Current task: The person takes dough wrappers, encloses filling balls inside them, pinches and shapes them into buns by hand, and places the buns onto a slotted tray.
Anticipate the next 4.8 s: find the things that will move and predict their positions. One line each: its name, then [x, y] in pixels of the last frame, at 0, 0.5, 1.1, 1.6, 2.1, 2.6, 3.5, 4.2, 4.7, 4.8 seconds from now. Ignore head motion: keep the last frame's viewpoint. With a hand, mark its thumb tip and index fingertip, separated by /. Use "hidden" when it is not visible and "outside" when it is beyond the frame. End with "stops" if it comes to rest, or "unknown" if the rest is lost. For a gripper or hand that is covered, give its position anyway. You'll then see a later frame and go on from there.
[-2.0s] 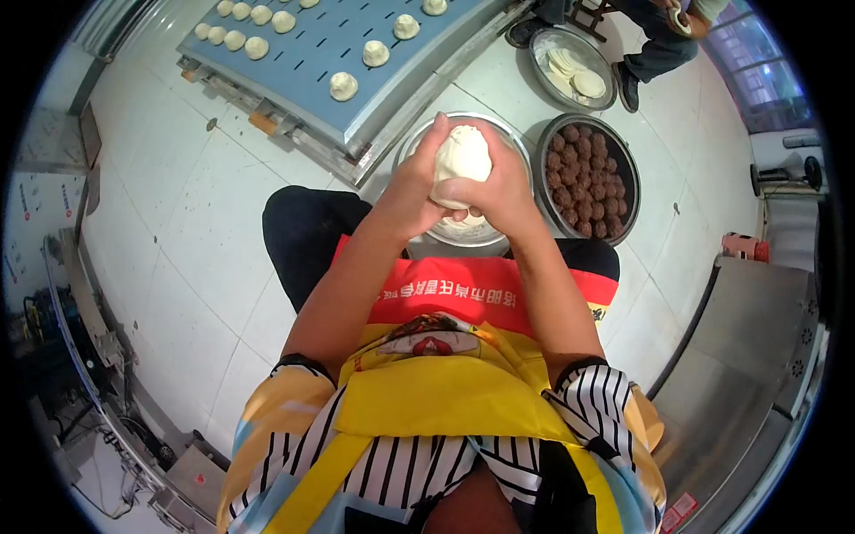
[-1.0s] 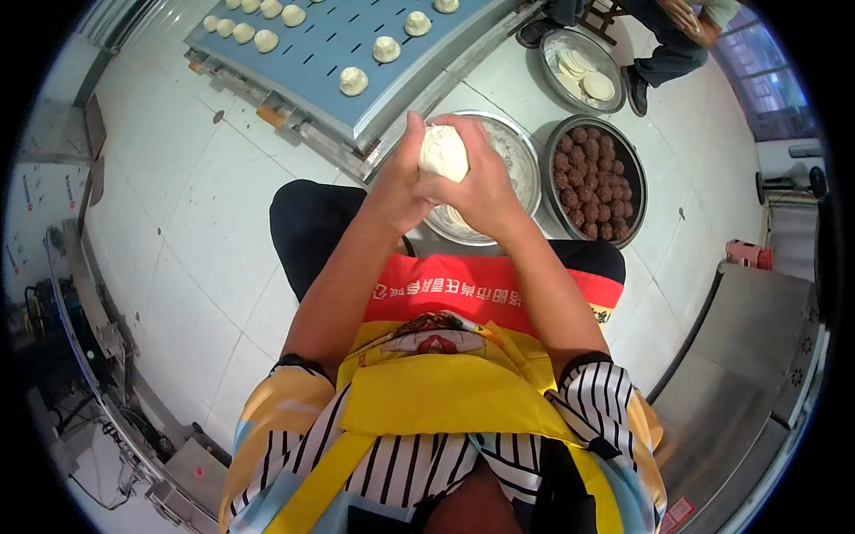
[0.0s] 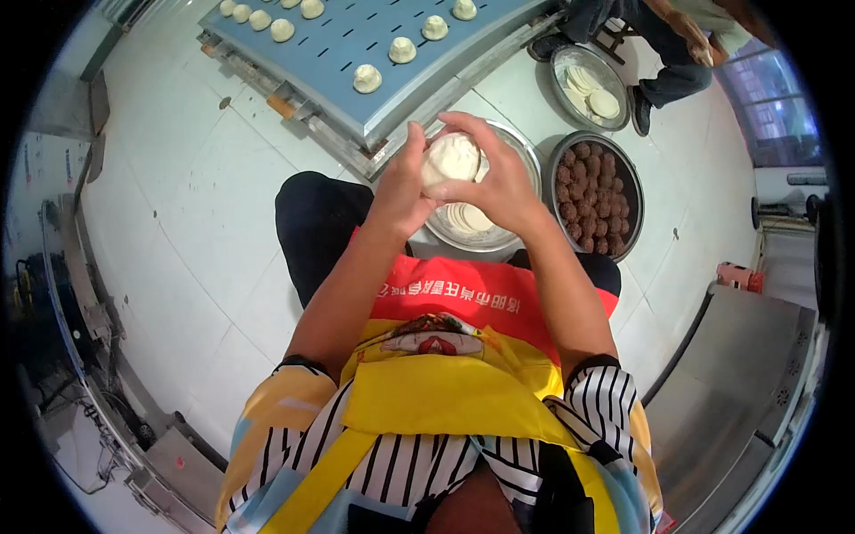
white pleated bun: [452, 160] [429, 170] [424, 182] [448, 143] [445, 128] [513, 0] outside stops
left hand: [405, 120]/[458, 134] [397, 131]/[445, 137] [386, 134]/[445, 144] [418, 102]/[465, 116] [421, 85]/[456, 101] [322, 69]/[295, 66] [322, 76]/[307, 68] stops
right hand: [436, 196]/[441, 124] [422, 201]/[415, 133] [427, 214]/[420, 164] [448, 172]/[439, 113] [451, 140]/[441, 99] [509, 1]/outside [493, 3]/outside outside outside outside

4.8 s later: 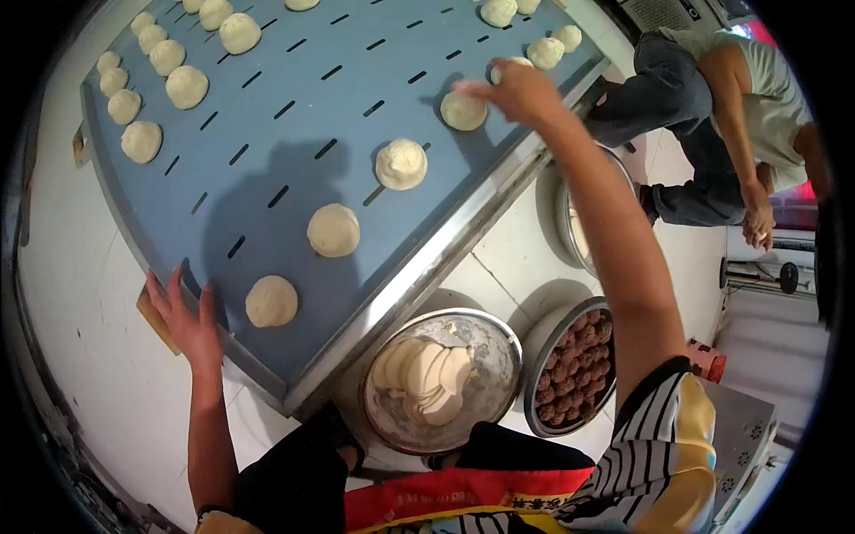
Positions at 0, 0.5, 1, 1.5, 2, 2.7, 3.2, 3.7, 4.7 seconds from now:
white dough wrapper: hidden hidden hidden hidden [458, 376] [488, 372] [509, 519] [538, 514] [491, 466]
left hand: [200, 291]/[177, 268] [200, 289]/[179, 268] [201, 289]/[181, 267] [204, 282]/[176, 265] outside/[223, 521] [468, 485]/[452, 446] [465, 522]/[510, 494] [523, 517]/[552, 486] [521, 458]/[526, 430]
right hand: [458, 87]/[500, 65] [439, 107]/[469, 108] [453, 128]/[445, 82] [544, 283]/[557, 250] [455, 400]/[467, 380] [516, 371]/[502, 362] outside [574, 508]/[573, 493] [604, 427]/[611, 410]

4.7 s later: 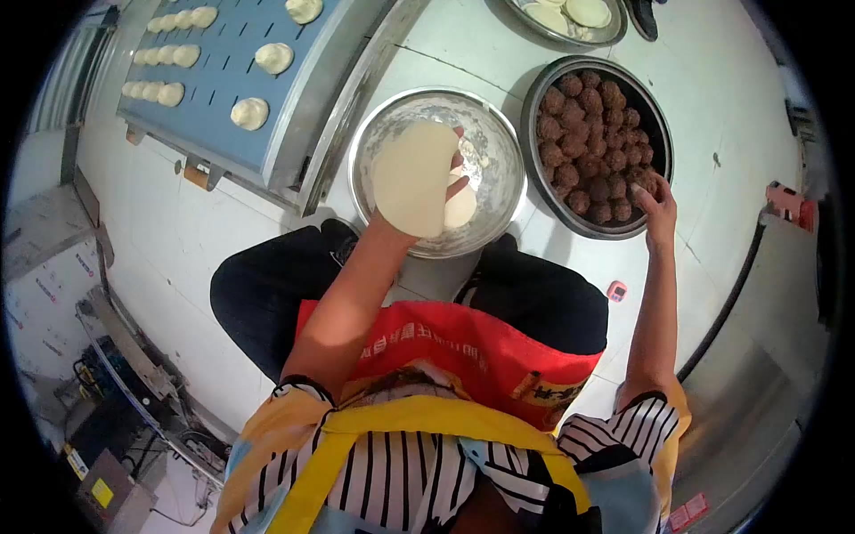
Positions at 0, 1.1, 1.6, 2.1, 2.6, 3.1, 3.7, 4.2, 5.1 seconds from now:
white dough wrapper: [414, 178] [310, 306] [345, 304] [343, 307] [345, 314] [349, 320] [346, 313] stops
brown filling ball: [643, 186] [317, 302] [328, 304] [341, 303] [345, 308] [358, 309] [350, 305] [354, 303] [346, 304]
left hand: [441, 158]/[453, 136] [278, 315]/[321, 252] [301, 310]/[336, 263] [332, 306]/[342, 261] [336, 309]/[350, 269] [346, 310]/[358, 268] [334, 303]/[340, 255] [342, 304]/[348, 263] [337, 304]/[346, 270]
right hand: [636, 189]/[644, 173] [334, 327]/[322, 283] [377, 253]/[378, 257] [362, 271]/[368, 267] [358, 285]/[364, 278] [363, 303]/[364, 299] [364, 297]/[369, 293] [363, 301]/[363, 294] [357, 317]/[358, 308]

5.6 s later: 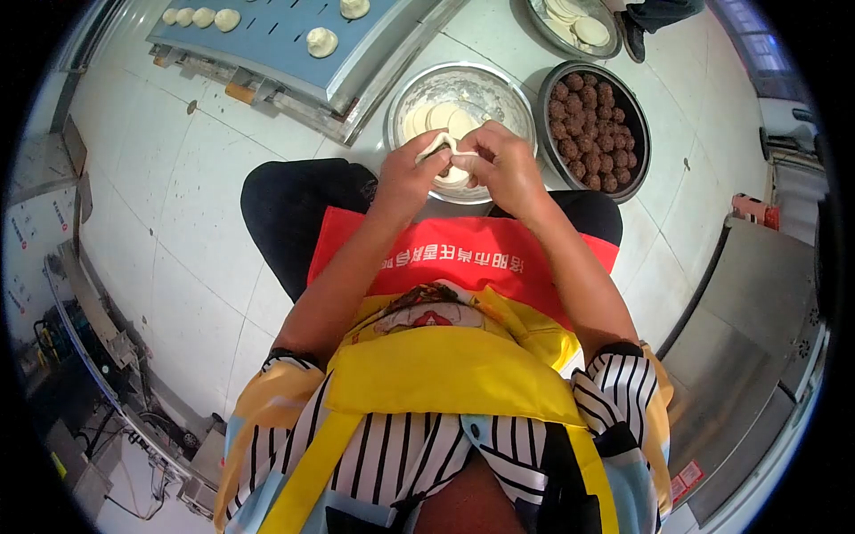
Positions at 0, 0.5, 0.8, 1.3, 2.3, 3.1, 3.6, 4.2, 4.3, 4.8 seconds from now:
white dough wrapper: [444, 158] [454, 157] [455, 159] [455, 173] [444, 181] [435, 185] [445, 167] [454, 171] [455, 178] [452, 166]
brown filling ball: [440, 160] [455, 147] [451, 149] hidden hidden hidden hidden hidden hidden hidden
left hand: [446, 154]/[447, 137] [439, 138]/[452, 132] [452, 148]/[458, 132] [463, 161]/[471, 147] [416, 123]/[458, 147] [430, 118]/[459, 158] [428, 119]/[460, 138] [443, 116]/[469, 135] [444, 114]/[475, 134] [428, 109]/[465, 127]
right hand: [460, 159]/[464, 152] [468, 154]/[473, 146] [470, 164]/[480, 148] [469, 166]/[473, 160] [453, 180]/[456, 172] [449, 184]/[447, 169] [450, 150]/[454, 139] [436, 154]/[443, 133] [440, 156]/[443, 137] [428, 163]/[431, 131]

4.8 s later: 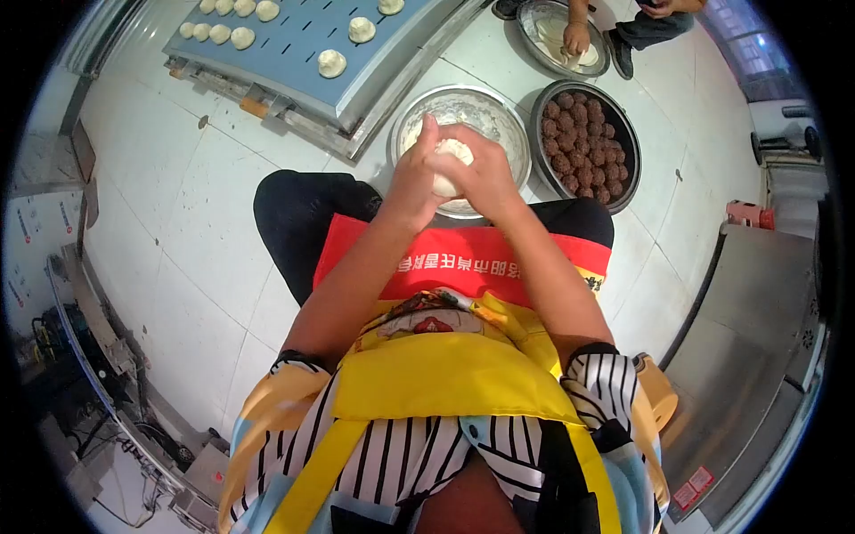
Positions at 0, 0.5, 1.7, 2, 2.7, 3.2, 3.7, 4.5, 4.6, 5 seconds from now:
white dough wrapper: [450, 167] [451, 173] [443, 169] [463, 175] [448, 187] [438, 182] [433, 179] [423, 148] [420, 166] [423, 138]
left hand: [428, 117]/[461, 134] [423, 127]/[458, 138] [426, 131]/[451, 141] [443, 135]/[467, 149] [436, 141]/[459, 149] [419, 142]/[444, 150] [412, 135]/[440, 147] [401, 131]/[428, 121] [400, 127]/[440, 133] [430, 160]/[444, 139]
right hand: [429, 162]/[432, 137] [430, 172]/[433, 134] [433, 168]/[432, 154] [447, 161]/[446, 149] [427, 170]/[421, 152] [417, 171]/[409, 153] [409, 164]/[411, 133] [446, 151]/[453, 136] [441, 160]/[445, 145] [453, 125]/[457, 138]

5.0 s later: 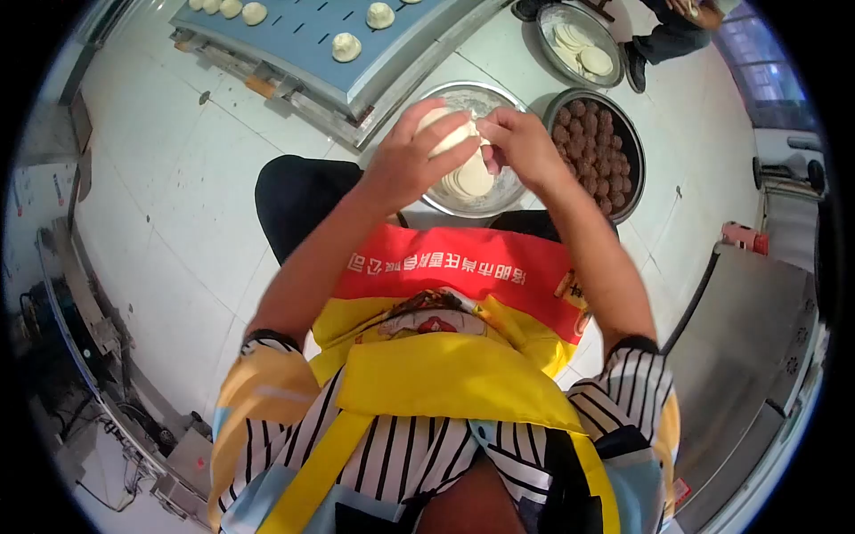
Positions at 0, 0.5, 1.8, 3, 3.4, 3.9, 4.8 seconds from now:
white dough wrapper: [448, 136] [457, 148] [475, 150] [459, 149] [453, 166] [417, 208] [326, 109]
left hand: [452, 160]/[471, 140] [439, 130]/[456, 123] [431, 99]/[492, 130] [418, 101]/[477, 125] [421, 107]/[477, 133] [378, 149]/[437, 153] [283, 82]/[335, 80]
right hand: [479, 126]/[482, 140] [488, 123]/[482, 103] [449, 164]/[462, 125] [435, 165]/[452, 117] [432, 180]/[442, 126] [397, 239]/[394, 155] [322, 136]/[293, 99]

